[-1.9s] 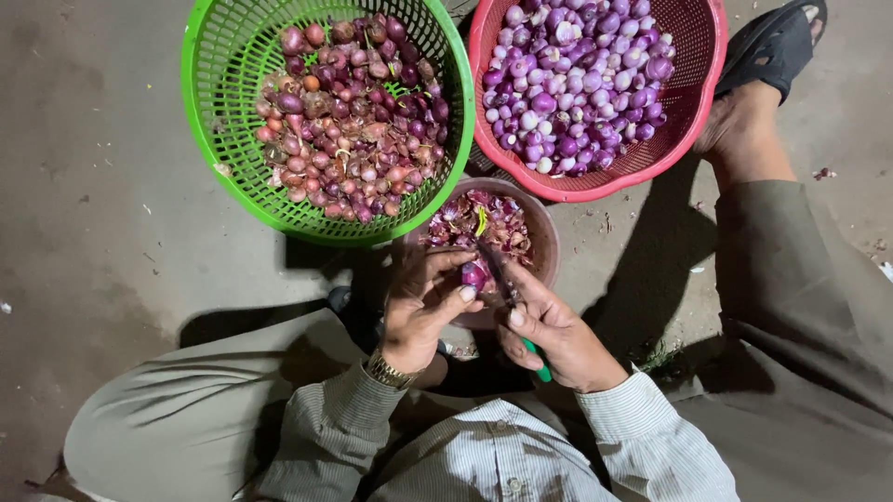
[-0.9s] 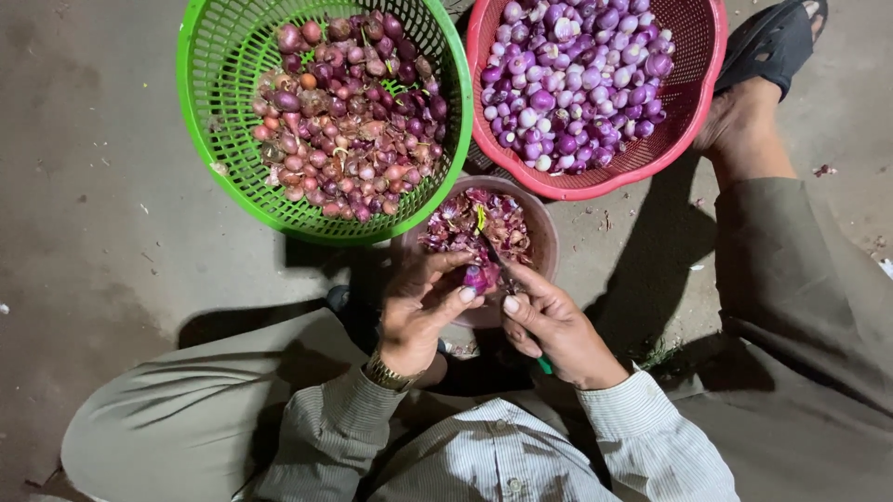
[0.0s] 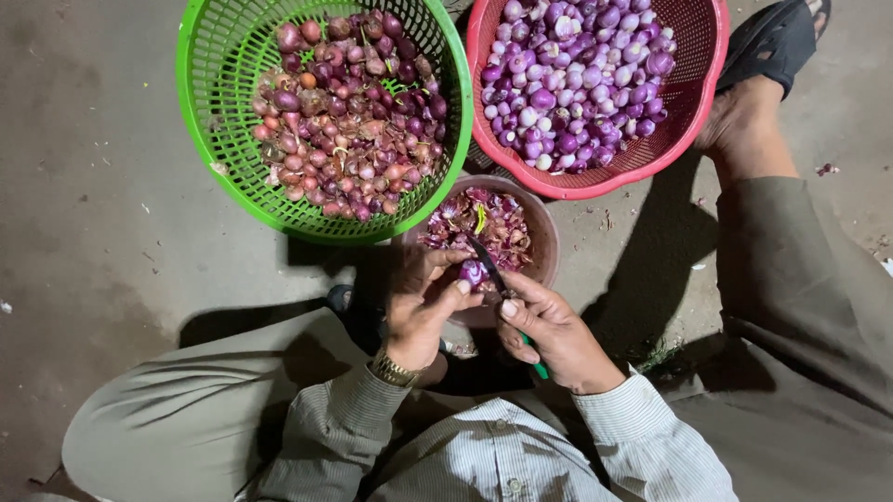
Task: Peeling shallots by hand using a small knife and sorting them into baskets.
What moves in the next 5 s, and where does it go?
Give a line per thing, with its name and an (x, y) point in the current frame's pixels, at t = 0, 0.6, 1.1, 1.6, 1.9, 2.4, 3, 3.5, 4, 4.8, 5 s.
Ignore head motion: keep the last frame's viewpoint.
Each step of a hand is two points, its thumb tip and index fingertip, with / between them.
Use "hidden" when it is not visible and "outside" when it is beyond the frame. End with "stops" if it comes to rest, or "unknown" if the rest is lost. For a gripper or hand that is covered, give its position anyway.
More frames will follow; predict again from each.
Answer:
small green-handled knife: (507, 298) (508, 295) (504, 293) (513, 285) (516, 284) (523, 281) (514, 282) stops
purple shallot: (473, 273) (472, 274) (468, 276) (460, 273) (457, 267) (451, 263) (467, 256) (520, 190) hidden hidden hidden
left hand: (469, 282)/(462, 255) (463, 285)/(463, 254) (468, 286)/(461, 260) (459, 285)/(457, 255) (456, 278)/(454, 249) (437, 274)/(445, 237) (453, 262)/(466, 235) (502, 210)/(499, 160) (411, 151)/(416, 141) (423, 162)/(427, 145) (419, 162)/(422, 146)
right hand: (509, 305)/(496, 266) (507, 301)/(499, 258) (505, 302)/(494, 263) (511, 292)/(505, 255) (515, 292)/(511, 255) (519, 280)/(517, 245) (511, 285)/(507, 256) (506, 286)/(504, 253) (503, 285)/(507, 253) (506, 284)/(509, 251) (504, 282)/(512, 239)

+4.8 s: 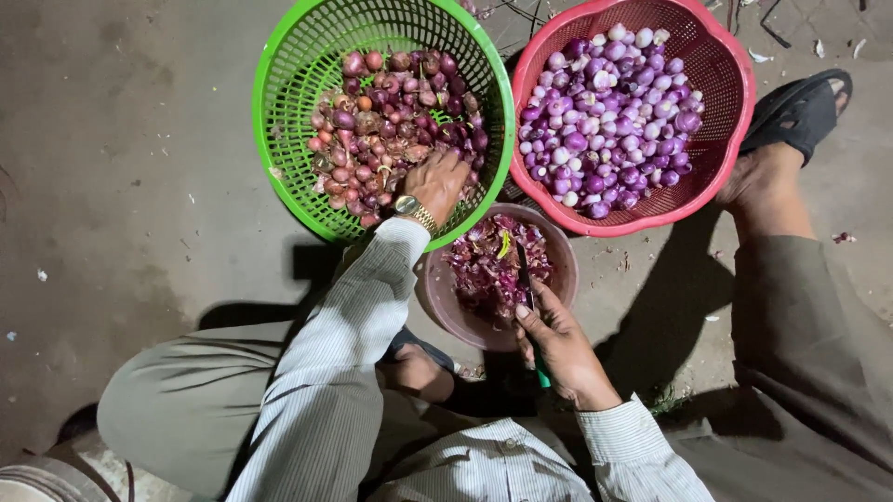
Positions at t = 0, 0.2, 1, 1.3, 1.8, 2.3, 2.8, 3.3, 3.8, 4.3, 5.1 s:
small green-handled knife: (530, 307) (533, 308) (523, 320) (528, 321) (512, 330) (513, 334) (513, 332) (512, 331) (516, 329) (534, 320) (515, 333)
small pinkish shallot: hidden hidden (491, 285) (481, 297) (484, 303) (485, 309) (486, 305) (491, 312) (498, 311) (497, 303) (488, 304)
left hand: (455, 186)/(461, 171) (451, 186)/(456, 171) (497, 302)/(489, 267) (484, 306)/(481, 279) (493, 313)/(484, 285) (499, 318)/(480, 302) (497, 312)/(482, 298) (503, 314)/(495, 312) (506, 320)/(495, 308) (495, 310)/(493, 282) (487, 315)/(469, 293)
right hand: (527, 311)/(531, 280) (526, 309)/(537, 269) (530, 323)/(521, 272) (535, 326)/(522, 284) (516, 357)/(509, 297) (512, 351)/(504, 303) (513, 356)/(501, 299) (511, 344)/(501, 303) (512, 338)/(507, 309) (534, 320)/(529, 295) (515, 350)/(510, 298)

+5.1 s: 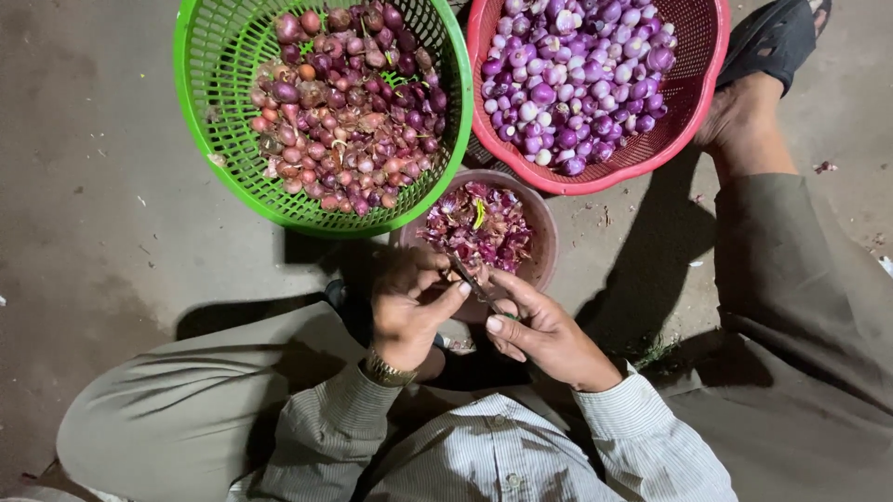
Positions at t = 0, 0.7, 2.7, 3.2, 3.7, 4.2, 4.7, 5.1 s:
small green-handled knife: (491, 304) (505, 291) hidden (515, 305) (493, 304) (500, 302) (495, 307) (489, 304)
left hand: (462, 289)/(441, 269) (452, 288)/(457, 266) (466, 281)/(462, 252) (464, 292)/(457, 265) (469, 292)/(446, 271) (460, 290)/(458, 261) (452, 287)/(447, 258) (468, 294)/(444, 273)
right hand: (493, 322)/(482, 269) (506, 297)/(504, 270) unknown

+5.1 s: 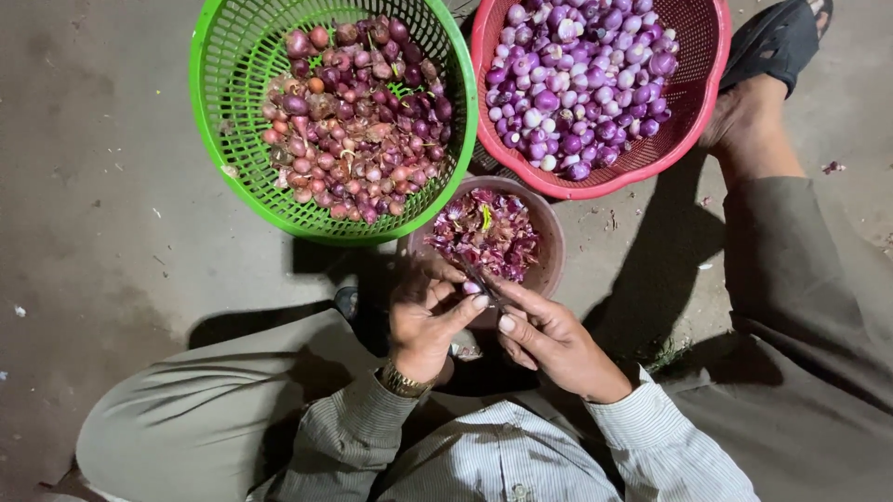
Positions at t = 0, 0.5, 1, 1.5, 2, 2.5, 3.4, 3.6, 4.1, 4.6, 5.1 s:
small green-handled knife: (501, 307) (516, 303) (516, 304) (520, 301) (502, 306) (511, 311) (518, 303) (513, 308) (506, 305) (498, 309) (515, 301)
left hand: (480, 297)/(455, 277) (480, 296)/(473, 271) (477, 297)/(471, 271) (462, 288)/(456, 265) (474, 293)/(458, 274) (475, 302)/(461, 277) (465, 297)/(470, 268) (471, 294)/(460, 278) (477, 295)/(462, 275) (474, 291)/(459, 277) (478, 302)/(466, 282)
right hand: (509, 324)/(491, 279) (521, 317)/(506, 263) (521, 319)/(508, 272) (521, 320)/(507, 260) (505, 323)/(487, 278) (519, 323)/(503, 269) (519, 318)/(504, 266) (511, 331)/(500, 263) (511, 316)/(494, 271) (502, 333)/(492, 269) (516, 316)/(502, 267)

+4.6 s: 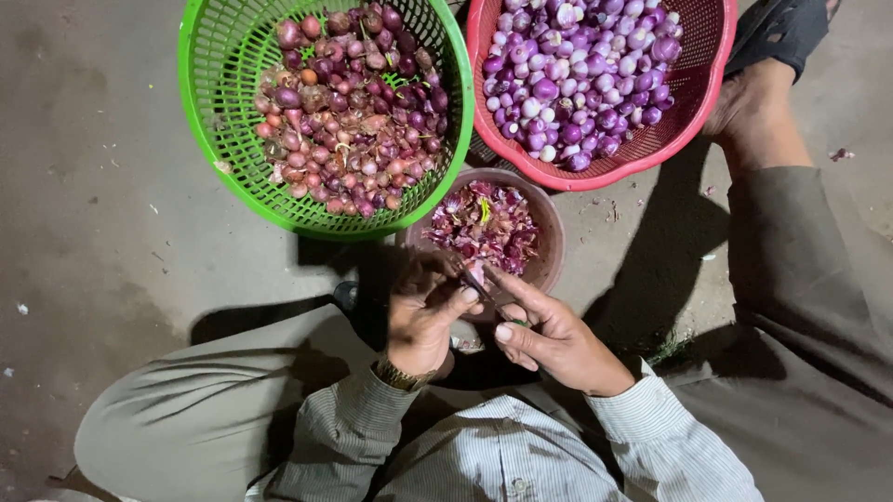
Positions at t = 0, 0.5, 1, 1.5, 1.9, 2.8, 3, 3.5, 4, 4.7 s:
small green-handled knife: (497, 307) (515, 298) (509, 311) (515, 302) (498, 305) (517, 297) (507, 305) (510, 297) (510, 307) (524, 279)
right hand: (501, 330)/(490, 266) (516, 313)/(501, 263) (513, 331)/(499, 268) (517, 313)/(504, 270) (505, 321)/(488, 269) (517, 308)/(499, 263) (514, 318)/(496, 262) (516, 305)/(499, 269) (517, 320)/(506, 255) (526, 285)/(513, 245)

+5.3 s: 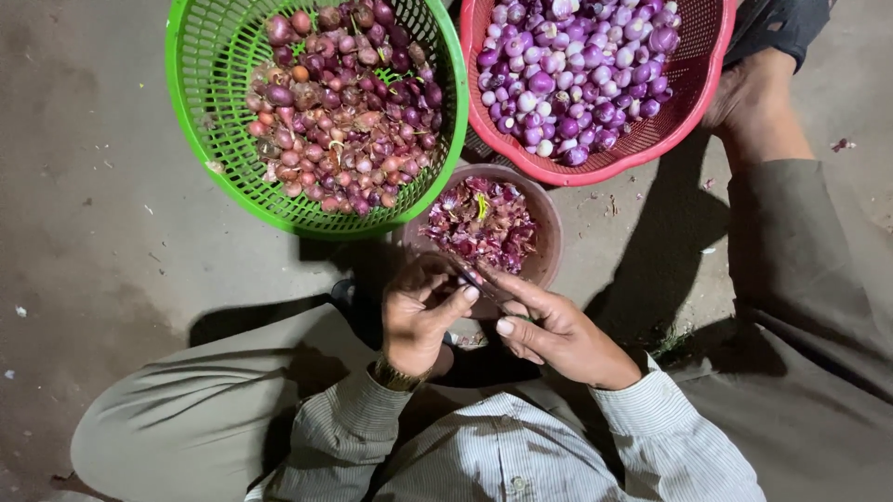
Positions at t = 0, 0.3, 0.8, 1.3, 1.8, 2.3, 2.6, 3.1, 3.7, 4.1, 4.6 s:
small green-handled knife: (500, 300) (503, 297) (507, 301) (502, 297) (523, 274) (555, 263) (511, 271) (502, 274) (518, 291) (516, 302) (503, 317)
reddish shallot: hidden hidden hidden hidden hidden hidden hidden (327, 160) (454, 275) (456, 278) (458, 286)
left hand: (472, 293)/(462, 276) (472, 292)/(462, 274) (467, 287)/(463, 270) (472, 287)/(464, 267) (454, 282)/(466, 263) (422, 155)/(412, 123) (304, 180)/(317, 145) (343, 178)/(337, 147) (447, 288)/(452, 251) (464, 287)/(464, 261) (475, 301)/(455, 273)
right hand: (505, 325)/(486, 270) (510, 312)/(490, 273) (507, 321)/(494, 257) (508, 311)/(491, 269) (523, 280)/(514, 240) (542, 262)/(530, 271) (508, 299)/(512, 236) (501, 295)/(494, 247) (529, 299)/(508, 249) (526, 312)/(501, 265) (511, 334)/(489, 280)

